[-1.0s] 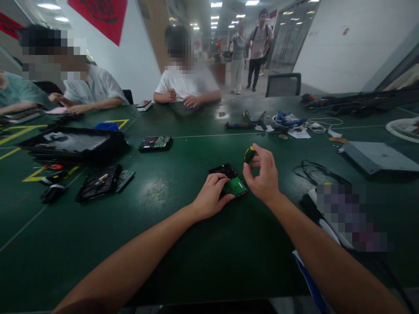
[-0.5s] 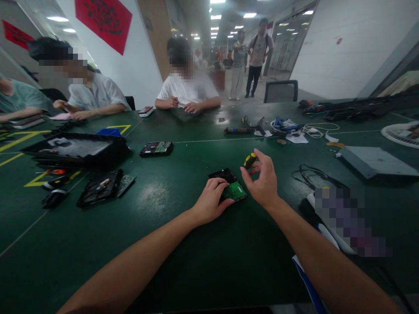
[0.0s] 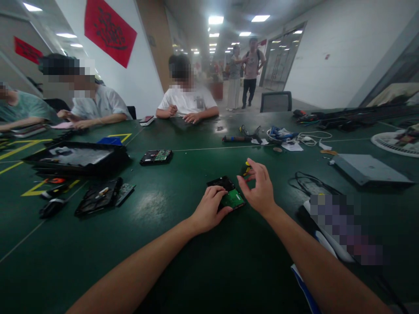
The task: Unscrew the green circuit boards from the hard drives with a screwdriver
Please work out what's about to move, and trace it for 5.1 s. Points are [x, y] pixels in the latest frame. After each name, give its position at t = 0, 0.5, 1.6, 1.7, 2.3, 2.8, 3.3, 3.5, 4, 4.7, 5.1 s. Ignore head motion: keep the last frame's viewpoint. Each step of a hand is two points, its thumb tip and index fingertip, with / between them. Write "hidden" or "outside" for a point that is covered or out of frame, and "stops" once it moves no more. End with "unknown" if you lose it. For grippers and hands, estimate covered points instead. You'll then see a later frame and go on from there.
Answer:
yellow and black screwdriver: [247, 171] [244, 170] [258, 174] [259, 174] [257, 179] [254, 178] [256, 179] [256, 179] [257, 184] [250, 186] [250, 187]
left hand: [231, 208]/[231, 193] [231, 208]/[231, 193] [230, 208]/[231, 192] [231, 208]/[231, 192] [231, 206]/[230, 192] [204, 176]/[206, 170] [203, 176]/[205, 177] [203, 177]/[203, 178] [202, 171]/[202, 172] [233, 184]/[236, 181] [235, 184]/[236, 184]

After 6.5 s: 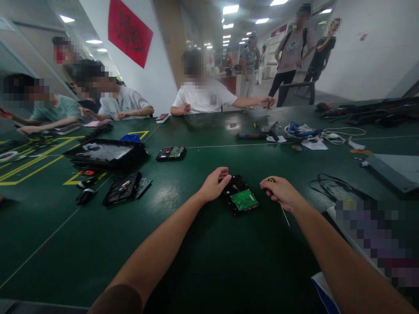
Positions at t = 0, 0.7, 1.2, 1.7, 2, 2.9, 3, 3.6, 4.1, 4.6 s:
yellow and black screwdriver: [275, 188] [277, 187] [273, 186] [268, 188] [268, 189] [268, 187] [268, 187] [268, 188] [272, 190] [284, 167]
black hard drive with green circuit board: [240, 194] [243, 205] [248, 204] [245, 201] stops
left hand: [230, 177]/[230, 170] [230, 203]/[229, 183] [242, 223]/[243, 181] [246, 219]/[243, 184] [245, 219]/[244, 185] [245, 219]/[243, 185] [245, 219]/[242, 183] [247, 213]/[240, 183] [250, 203]/[247, 184] [248, 205]/[247, 185]
right hand: [260, 184]/[262, 184] [264, 183]/[264, 184] [259, 185]/[260, 185] [256, 190]/[258, 191] [257, 190]/[257, 192] [256, 188]/[257, 189] [256, 188]/[257, 189] [253, 188]/[253, 190] [259, 183]/[258, 178] [274, 168]/[283, 156]

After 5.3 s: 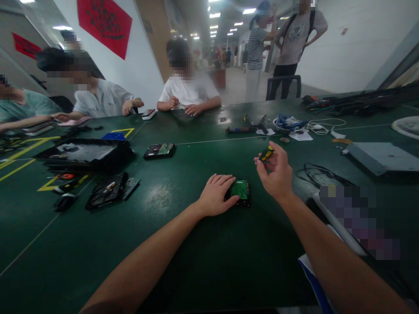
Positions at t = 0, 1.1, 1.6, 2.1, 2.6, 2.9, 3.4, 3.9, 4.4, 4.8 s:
yellow and black screwdriver: [266, 155] [256, 159] [253, 161] stops
right hand: [257, 162]/[268, 142] [250, 166]/[259, 146] [248, 167]/[256, 147] stops

